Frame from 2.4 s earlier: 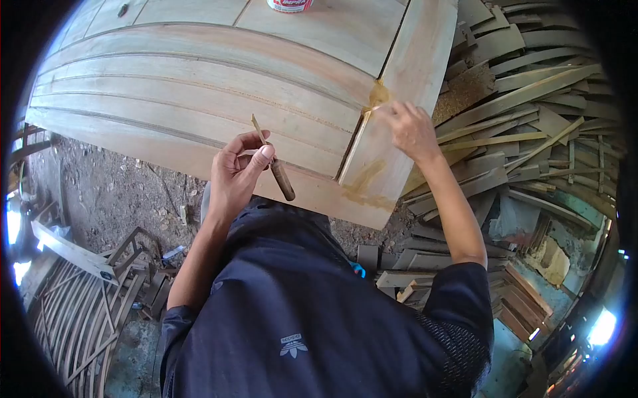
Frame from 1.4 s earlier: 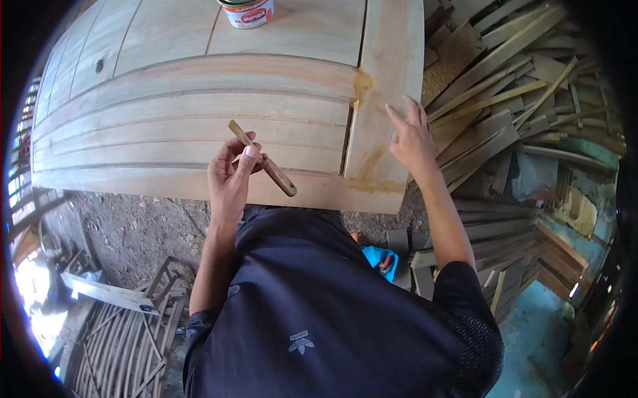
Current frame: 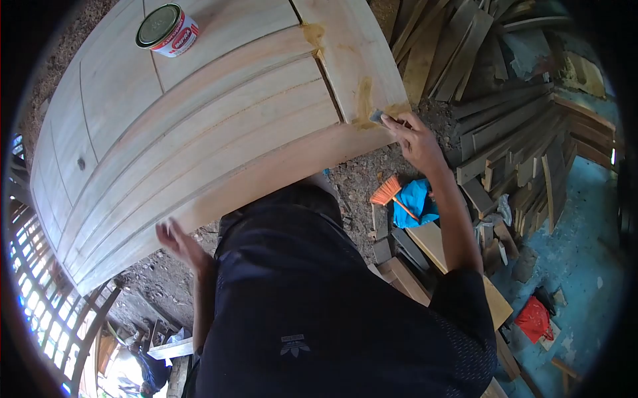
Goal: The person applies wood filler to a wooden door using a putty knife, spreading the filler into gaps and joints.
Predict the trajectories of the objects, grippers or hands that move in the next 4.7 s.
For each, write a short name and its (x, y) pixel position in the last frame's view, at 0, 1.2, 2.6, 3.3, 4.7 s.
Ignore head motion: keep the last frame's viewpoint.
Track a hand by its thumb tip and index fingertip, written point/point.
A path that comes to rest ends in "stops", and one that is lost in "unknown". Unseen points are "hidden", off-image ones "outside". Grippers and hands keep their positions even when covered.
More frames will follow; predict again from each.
wooden-handled putty knife: (393, 121) (385, 115) (369, 134) (371, 93) (385, 90)
left hand: (168, 222)/(157, 224) (171, 222)/(196, 207) stops
right hand: (401, 135)/(384, 117) (395, 130)/(382, 113) (379, 142)/(376, 140) (376, 101)/(373, 99) (397, 95)/(382, 85)

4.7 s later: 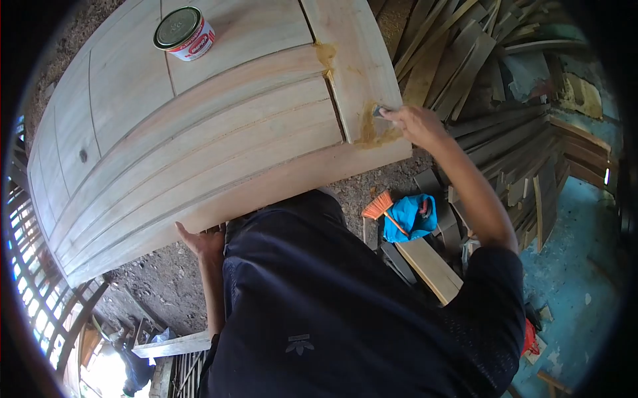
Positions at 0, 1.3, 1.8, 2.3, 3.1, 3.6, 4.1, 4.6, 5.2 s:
wooden-handled putty knife: (388, 114) (329, 142) (260, 155) (295, 213) (175, 17) (175, 33) (182, 16) (189, 27) (253, 95)
round metal can lid: (177, 28) (177, 28) (177, 28) (183, 27) (135, 124) (132, 183) (126, 181) (132, 149) (178, 32)
left hand: (175, 222)/(198, 211) (169, 228)/(176, 220) (174, 115)/(129, 88) (193, 47)/(188, 8) (145, 121)/(128, 109) (144, 185)/(127, 163) (134, 182)/(120, 162) (149, 152)/(121, 125) (197, 46)/(176, 11)
right hand: (398, 120)/(385, 109) (328, 150)/(321, 134) (259, 166)/(259, 146) (285, 214)/(291, 193) (182, 16)/(184, 15) (181, 19)/(184, 19) (184, 14)/(189, 15) (208, 27)/(188, 26) (246, 98)/(250, 80)

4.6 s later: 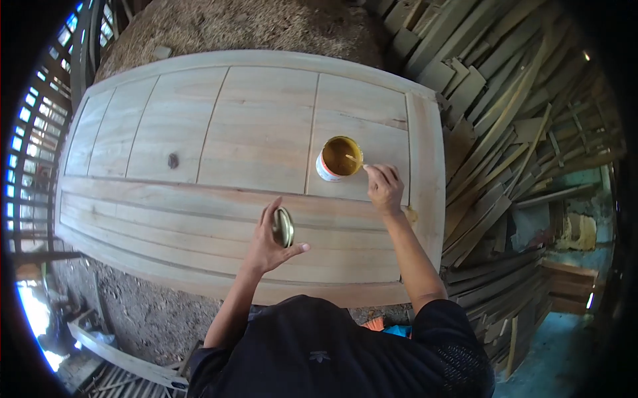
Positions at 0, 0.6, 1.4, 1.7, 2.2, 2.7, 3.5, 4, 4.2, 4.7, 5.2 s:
wooden-handled putty knife: (364, 165) (392, 249) (396, 141) (385, 127) (387, 132) (387, 131) (382, 128) (371, 119) (378, 128) (372, 133) (364, 129)
red and white wood filler can: (338, 160) (346, 162) (257, 154) (250, 154) (246, 157) stops
round metal can lid: (283, 228) (348, 157) (255, 145) (248, 145) (242, 147) stops
left hand: (308, 246)/(278, 199) (356, 180)/(353, 136) (269, 154)/(265, 118) (262, 151)/(256, 116) (234, 172)/(208, 155) (227, 175)/(210, 158) (230, 173)/(213, 156) (229, 170)/(213, 154) (224, 172)/(207, 157) (167, 287)/(162, 296) (191, 295)/(201, 282)
right hand: (373, 174)/(367, 167) (389, 249)/(392, 237) (397, 146)/(396, 134) (389, 140)/(384, 127) (390, 134)/(389, 133) (383, 123)/(382, 119) (380, 125)/(379, 122) (371, 119)/(371, 113) (376, 130)/(375, 129) (368, 127)/(367, 123) (364, 120)/(364, 115)

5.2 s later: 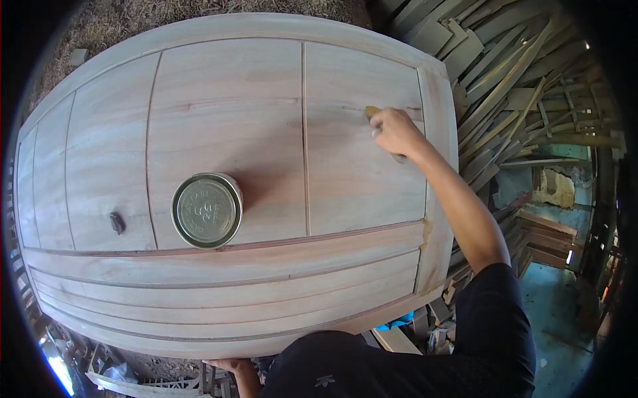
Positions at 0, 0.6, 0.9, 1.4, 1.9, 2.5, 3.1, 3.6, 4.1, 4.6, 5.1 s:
wooden-handled putty knife: (379, 130) (385, 140) (378, 130) (371, 140) (353, 131) (349, 129) (368, 96) (433, 130) (421, 113) (428, 143) (417, 139)
right hand: (379, 118)/(377, 108) (384, 142)/(377, 139) (374, 133)/(372, 127) (365, 137)/(361, 130) (357, 129)/(354, 128) (353, 133)/(345, 123) (387, 96)/(372, 96) (446, 131)/(436, 130) (429, 122)/(421, 116) (433, 150)/(427, 145) (424, 140)/(416, 133)

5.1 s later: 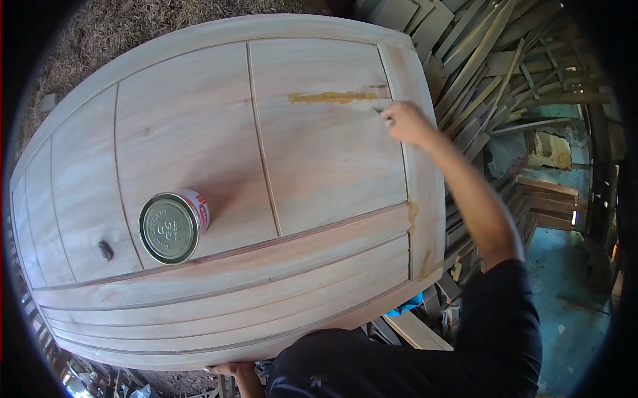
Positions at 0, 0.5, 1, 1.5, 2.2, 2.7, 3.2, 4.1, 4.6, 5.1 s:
wooden-handled putty knife: (385, 117) (388, 113) (387, 101) (392, 258) (409, 308) (390, 339) (195, 258) (214, 255) (219, 264) (224, 291)
round metal can lid: (168, 229) (168, 229) (168, 229) (168, 229) (173, 202) (144, 232) (191, 359) (192, 379) (197, 377) (193, 351)
right hand: (392, 117)/(383, 112) (395, 114)/(386, 105) (388, 110)/(387, 110) (397, 257)/(382, 240) (416, 310)/(410, 296) (391, 343)/(383, 323) (203, 253)/(195, 252) (219, 259)/(220, 249) (234, 270)/(216, 261) (228, 295)/(219, 282)

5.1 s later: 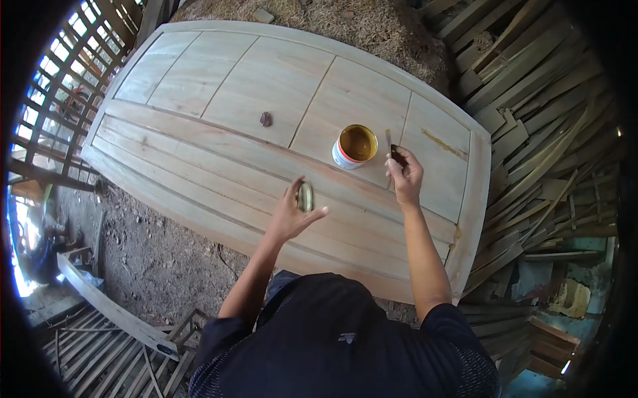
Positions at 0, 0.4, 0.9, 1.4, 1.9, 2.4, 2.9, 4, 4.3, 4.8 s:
wooden-handled putty knife: (390, 157) (413, 181) (483, 214) (480, 184) (468, 165) (471, 156) (469, 170) (474, 175) (473, 174) (471, 171)
round metal can lid: (305, 198) (366, 144) stops
left hand: (327, 211)/(300, 176) (375, 168)/(367, 123) (381, 161)/(380, 127) (379, 154)/(383, 126) stops
right hand: (390, 160)/(392, 151) (420, 179)/(411, 170) (488, 213)/(483, 206) (482, 183)/(480, 177) (472, 174)/(469, 167) (473, 166)/(469, 164) (470, 172)/(467, 170) (473, 175)/(470, 173) (473, 173)/(471, 170) (472, 167)/(469, 164)

